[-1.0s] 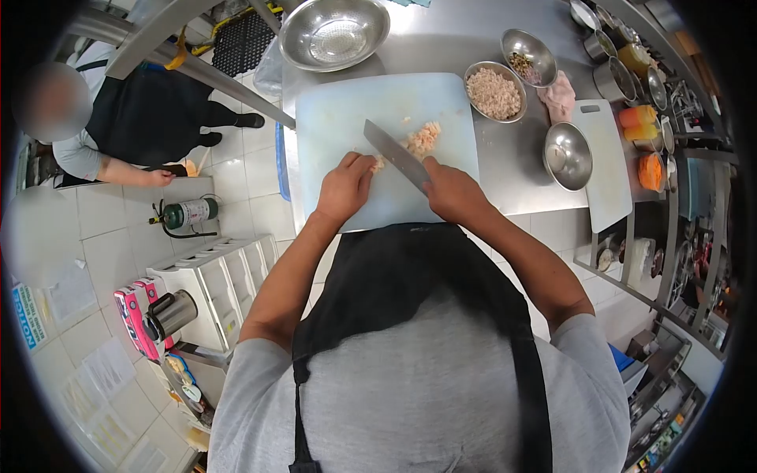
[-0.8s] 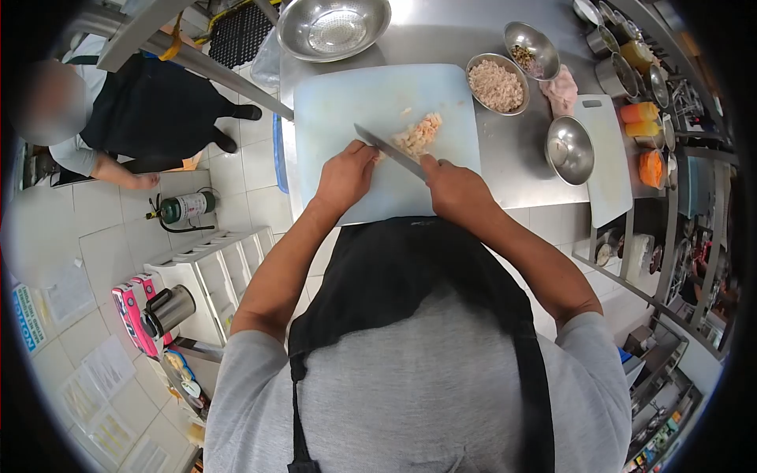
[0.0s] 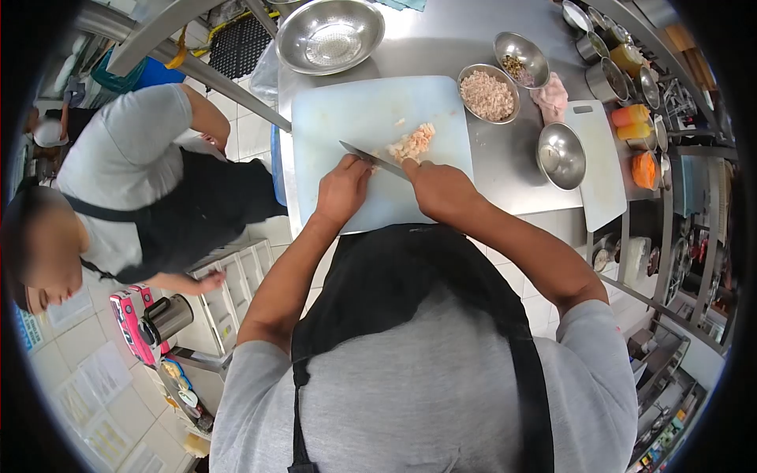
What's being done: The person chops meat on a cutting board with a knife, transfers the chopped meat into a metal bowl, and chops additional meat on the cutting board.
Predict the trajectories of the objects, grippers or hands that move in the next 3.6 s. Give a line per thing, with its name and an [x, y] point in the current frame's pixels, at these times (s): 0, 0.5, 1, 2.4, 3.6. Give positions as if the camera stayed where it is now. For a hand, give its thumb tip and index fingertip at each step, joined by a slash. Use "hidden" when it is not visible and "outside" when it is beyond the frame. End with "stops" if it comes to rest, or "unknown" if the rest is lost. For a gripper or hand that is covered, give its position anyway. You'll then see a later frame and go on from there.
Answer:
large kitchen knife: [386, 164] [385, 171] [435, 138] [450, 182] [439, 167]
left hand: [367, 173]/[368, 169] [366, 173]/[364, 171] [367, 165]/[367, 151] [427, 169]/[427, 139] [407, 134]/[410, 129]
right hand: [422, 185]/[418, 174] [423, 187]/[418, 179] [462, 169]/[464, 159] [449, 207]/[462, 204] [441, 210]/[447, 201]

